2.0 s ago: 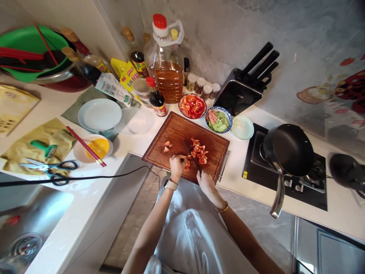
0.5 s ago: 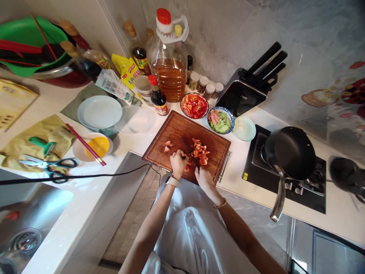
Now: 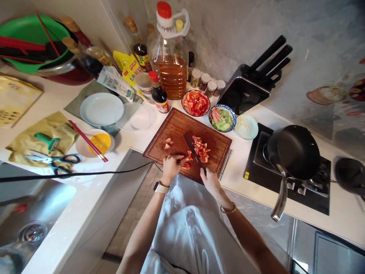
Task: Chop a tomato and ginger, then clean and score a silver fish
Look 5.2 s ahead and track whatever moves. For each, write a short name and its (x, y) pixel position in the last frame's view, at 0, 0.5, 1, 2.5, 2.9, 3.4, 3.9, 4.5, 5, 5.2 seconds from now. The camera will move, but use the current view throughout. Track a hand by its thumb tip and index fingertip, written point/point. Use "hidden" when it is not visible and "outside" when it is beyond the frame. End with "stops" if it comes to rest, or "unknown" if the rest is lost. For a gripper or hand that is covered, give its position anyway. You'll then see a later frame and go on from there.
black cleaver: (192, 148) (193, 159) (185, 146) (186, 155) (186, 153) (183, 148) (180, 143) (190, 166) (182, 158) (186, 152)
left hand: (184, 159)/(184, 157) (182, 161)/(184, 159) (181, 160)/(184, 158) (180, 160)/(181, 157) (179, 158)/(181, 158) (179, 156)/(181, 157) (179, 156)/(180, 157) (181, 168)/(179, 162) stops
right hand: (202, 169)/(202, 171) (201, 175)/(201, 178) (195, 165)/(196, 166) (197, 173)/(198, 174) (195, 171)/(197, 173) (193, 166)/(193, 165) (189, 159)/(190, 162) (198, 178)/(199, 180) (196, 172)/(199, 174) (197, 169)/(198, 171)

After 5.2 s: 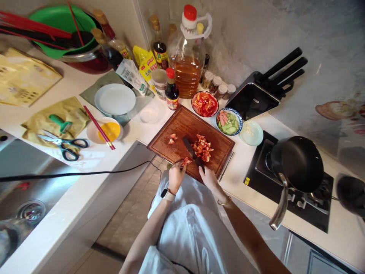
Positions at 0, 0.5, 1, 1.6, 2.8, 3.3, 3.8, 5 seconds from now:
black cleaver: (190, 150) (193, 162) (195, 149) (189, 156) (212, 138) (215, 139) stops
black dish drawer: hidden hidden hidden hidden hidden hidden (243, 199) (239, 227)
left hand: (186, 163)/(185, 160) (187, 163)/(186, 160) (186, 162)/(187, 158) (184, 160)/(185, 161) (185, 169)/(186, 164) (206, 203)/(206, 196) (207, 220)/(208, 216) unknown
right hand: (200, 168)/(200, 171) (199, 173)/(200, 176) (202, 166)/(201, 170) (197, 171)/(198, 174) (218, 152)/(220, 150) (227, 207)/(225, 206) (248, 202)/(250, 204) (236, 224)/(235, 225)

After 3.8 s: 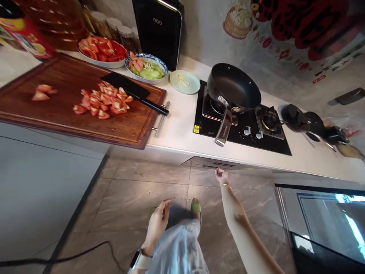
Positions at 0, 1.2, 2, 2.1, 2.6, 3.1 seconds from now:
small white bowl: hidden (221, 184) (225, 182) (221, 177) (178, 215) hidden
black dish drawer: (214, 164) (223, 200) (226, 198) (228, 192) (228, 192) hidden
right hand: (220, 165)/(222, 166) (220, 199)/(219, 201) (221, 198)/(221, 198) (222, 190)/(221, 190) (196, 209)/(187, 195) unknown

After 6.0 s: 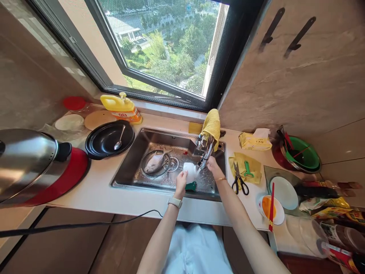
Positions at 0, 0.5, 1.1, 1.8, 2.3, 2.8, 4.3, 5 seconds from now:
small white bowl: (190, 172) (180, 173) (209, 170) (227, 174) (226, 188) (271, 225) outside outside
left hand: (189, 171)/(189, 173) (185, 174)/(186, 175) (186, 195)/(188, 179) (184, 189)/(188, 184) (221, 194)/(228, 175) (267, 239)/(272, 223) outside outside
right hand: (202, 156)/(202, 159) (198, 166)/(197, 165) (218, 177)/(211, 167) (233, 193)/(236, 176) (241, 209)/(238, 191) outside outside outside

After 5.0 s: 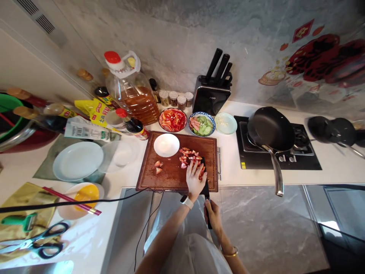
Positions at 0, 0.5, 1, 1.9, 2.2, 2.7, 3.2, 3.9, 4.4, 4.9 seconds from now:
black cleaver: (204, 179) (194, 163) (185, 156) (212, 161) (204, 164) (196, 167) (191, 157) (194, 151) (200, 160) (206, 169)
diced tomato pile: (193, 161) (184, 148) (165, 146) stops
left hand: (206, 173)/(205, 164) (191, 151)/(187, 145) (167, 136)/(167, 133) (193, 150)/(194, 146) (192, 158)/(194, 158) (194, 161)/(189, 154) (188, 150)/(187, 145) (159, 146)/(161, 141) (159, 169)/(159, 162) (163, 171)/(155, 162)
right hand: (207, 200)/(206, 209) (201, 182)/(203, 191) (199, 174)/(203, 180) (218, 181)/(216, 186) (212, 184)/(209, 189) (203, 188)/(204, 197) (199, 181)/(200, 188) (204, 173)/(204, 177) unknown

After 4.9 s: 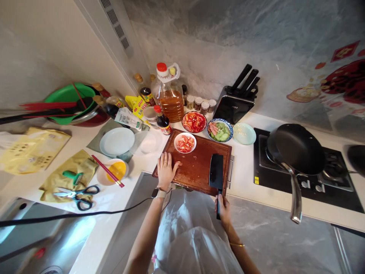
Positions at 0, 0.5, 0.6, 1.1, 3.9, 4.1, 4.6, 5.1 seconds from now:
black cleaver: (217, 173) (206, 170) (206, 170) (197, 172) outside outside outside (45, 261)
tomato scraps: (176, 160) (180, 163) (180, 163) (194, 162) hidden hidden hidden hidden
left hand: (178, 164)/(172, 155) (185, 170)/(177, 159) (186, 170)/(178, 159) (198, 169)/(192, 157) outside outside outside outside
right hand: (220, 194)/(216, 200) (208, 191)/(206, 199) (207, 191)/(205, 198) (199, 193)/(198, 200) outside outside (55, 257)/(53, 258) (83, 250)/(78, 246)

